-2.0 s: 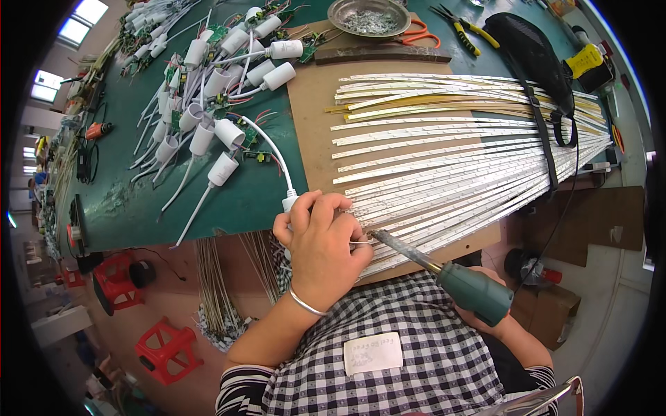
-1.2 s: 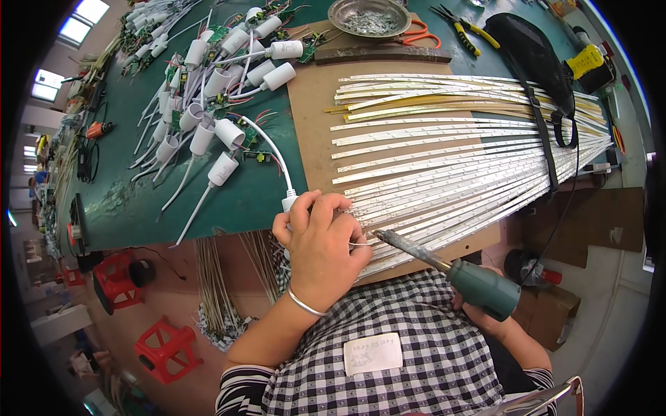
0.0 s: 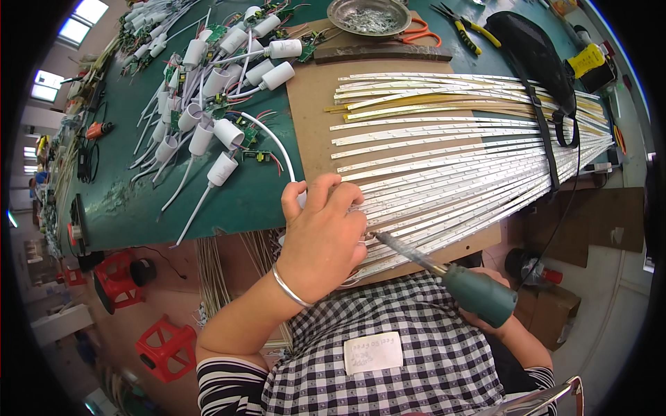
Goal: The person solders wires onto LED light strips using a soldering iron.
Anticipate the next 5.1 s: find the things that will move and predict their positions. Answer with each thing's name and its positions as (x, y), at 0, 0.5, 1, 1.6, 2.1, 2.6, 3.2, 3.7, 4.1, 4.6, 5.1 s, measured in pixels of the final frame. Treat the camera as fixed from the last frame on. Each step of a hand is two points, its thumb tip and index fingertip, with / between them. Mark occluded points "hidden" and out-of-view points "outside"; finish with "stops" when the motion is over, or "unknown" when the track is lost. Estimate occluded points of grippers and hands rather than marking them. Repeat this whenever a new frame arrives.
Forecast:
green soldering gun: (472, 290) (491, 283) (489, 281) (486, 282) (478, 287) (464, 289) (489, 284) (487, 283) (487, 283) (496, 275) (505, 262)
white socket with cable and circuit board: (301, 200) (302, 200) (302, 202) (300, 198) (298, 203) (299, 204) (298, 204) (300, 199) (303, 197) (298, 232) (280, 292)
left hand: (353, 239)/(353, 241) (353, 241)/(353, 241) (352, 240)/(352, 239) (361, 242)/(363, 237) (355, 239)/(359, 236) (355, 238)/(360, 234) (353, 238)/(360, 233) (353, 237)/(359, 236) (326, 235)/(342, 224) (304, 239)/(315, 235) (283, 297)/(299, 269)
right hand: (450, 304)/(455, 275) (461, 301)/(460, 273) (463, 302)/(470, 266) (460, 302)/(469, 265) (456, 304)/(457, 281) (448, 304)/(454, 273) (476, 286)/(460, 277) (473, 292)/(460, 277) (462, 302)/(468, 267) (487, 294)/(465, 264) (492, 289)/(476, 255)

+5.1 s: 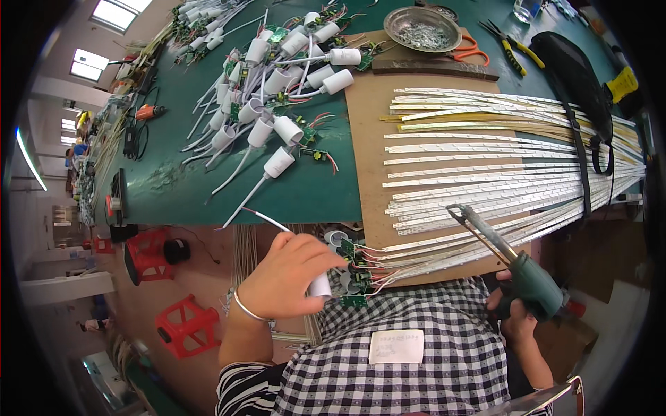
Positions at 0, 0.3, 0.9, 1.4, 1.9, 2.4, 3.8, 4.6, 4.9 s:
green soldering gun: (531, 281) (533, 279) (532, 281) (522, 278) (508, 239) (456, 235) (485, 299) (482, 304) (500, 310)
white socket with cable and circuit board: (318, 283) (334, 289) (338, 284) stops
white socket with cable and circuit board: (288, 130) (288, 130) (300, 135) (331, 183) (342, 204) (337, 204) (326, 185) stops
left hand: (319, 288)/(338, 264) (322, 297)/(334, 270) (345, 175)/(346, 168) (377, 232)/(381, 228) (388, 251)/(393, 249) (386, 249)/(389, 246) (382, 230)/(380, 232) stops
right hand: (516, 305)/(505, 272) (517, 300)/(507, 271) (518, 300)/(507, 270) (506, 299)/(494, 271) (492, 279)/(476, 222) (436, 274)/(445, 203) (467, 313)/(475, 283) (459, 321)/(473, 285) (464, 318)/(471, 288)

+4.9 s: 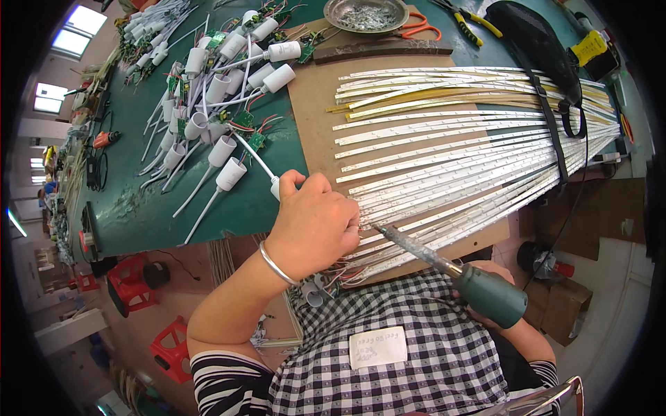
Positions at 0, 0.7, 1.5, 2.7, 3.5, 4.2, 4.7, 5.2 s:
green soldering gun: (485, 291) (485, 288) (467, 286) (464, 285) (465, 284) (469, 284) (475, 278) (477, 276)
left hand: (346, 228)/(344, 230) (336, 230)/(333, 237) (328, 241)/(339, 238) (342, 237)/(340, 237) stops
right hand: (448, 304)/(451, 272) (462, 292)/(464, 267) (447, 304)/(455, 267) (442, 305)/(450, 267) (450, 297)/(453, 267) (445, 304)/(451, 268) (453, 299)/(455, 267) (454, 293)/(461, 259)

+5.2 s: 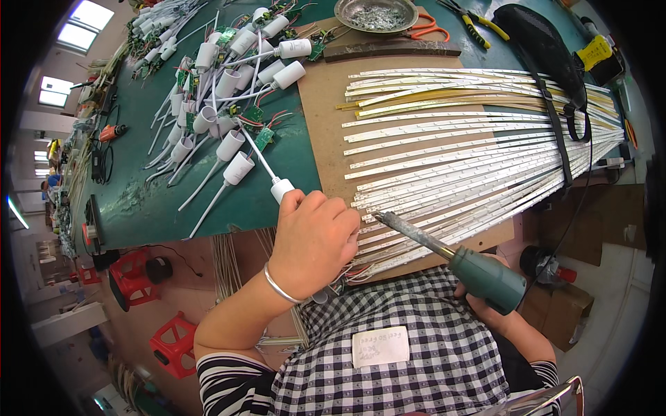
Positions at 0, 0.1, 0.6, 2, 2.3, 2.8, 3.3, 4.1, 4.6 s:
green soldering gun: (482, 277) (482, 277) (484, 275) (502, 262) (516, 249) (520, 245) (517, 241) (515, 238) (512, 240)
white socket with cable and circuit board: (283, 191) (283, 191) (284, 188) (289, 193) (289, 193) (294, 232) (291, 281) (304, 256) (304, 256)
white socket with cable and circuit board: (238, 167) (238, 167) (238, 167) (238, 167) (238, 167) (238, 167) (238, 167) (243, 186) (267, 198)
right hand: (458, 293)/(466, 260) (459, 294)/(468, 258) (458, 292)/(456, 271) (479, 284)/(467, 256) (495, 266)/(481, 243) (503, 266)/(494, 234) (501, 263)/(493, 230) (502, 257)/(486, 234) (497, 261)/(487, 234)

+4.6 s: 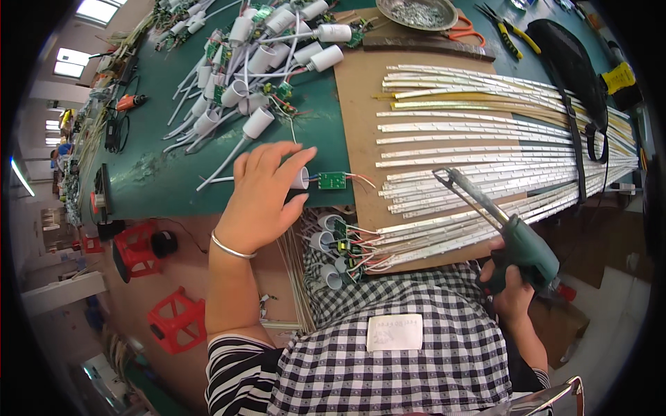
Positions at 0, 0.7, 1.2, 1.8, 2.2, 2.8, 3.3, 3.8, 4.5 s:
green soldering gun: (526, 248) (524, 251) (522, 251) (516, 250) (516, 248) (512, 251) (502, 264) (489, 275) (482, 271)
white socket with cable and circuit board: (296, 179) (287, 178) (287, 182) hidden hidden (292, 199) (302, 206) (303, 203) (303, 199)
left hand: (300, 198)/(313, 162) (351, 187)/(355, 181) (353, 190)/(358, 183) (345, 202)/(348, 189) (353, 204)/(345, 195) (363, 208)/(367, 204) (367, 219)/(377, 213) (369, 222)/(381, 212) (373, 219)/(379, 213)
right hand: (510, 266)/(503, 238) (507, 269)/(497, 242) (504, 270)/(496, 243) (502, 264)/(493, 245) (501, 266)/(491, 244) (496, 269)/(491, 244) (485, 277)/(480, 256) (468, 292)/(470, 267) (462, 291)/(464, 266)

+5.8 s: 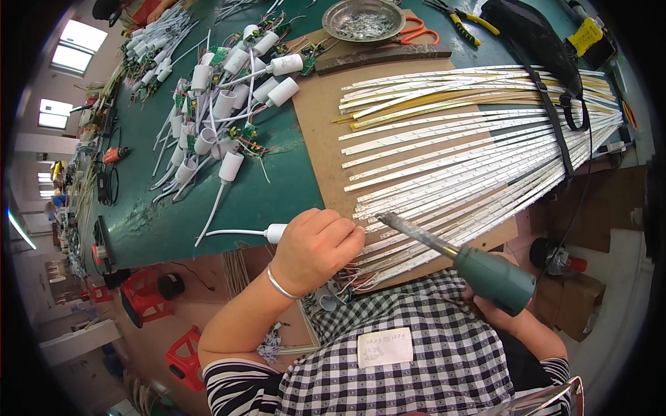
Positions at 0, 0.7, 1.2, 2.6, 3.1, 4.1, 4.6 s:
green soldering gun: (488, 277) (486, 271) (477, 271) (468, 277) (494, 272) (503, 258) (501, 261)
white socket with cable and circuit board: (230, 166) (230, 166) (230, 166) (230, 166) (230, 166) (227, 162) (240, 157)
left hand: (348, 243)/(358, 233) (348, 243)/(357, 232) (343, 237)/(354, 226) (346, 231)/(354, 224) (345, 229)/(353, 223) (249, 164)/(262, 148) (270, 156)/(271, 152)
right hand: (463, 299)/(462, 272) (463, 299)/(462, 270) (459, 299)/(458, 271) (448, 295)/(457, 260) (467, 284)/(464, 266) (483, 280)/(475, 248) (481, 286)/(474, 249)

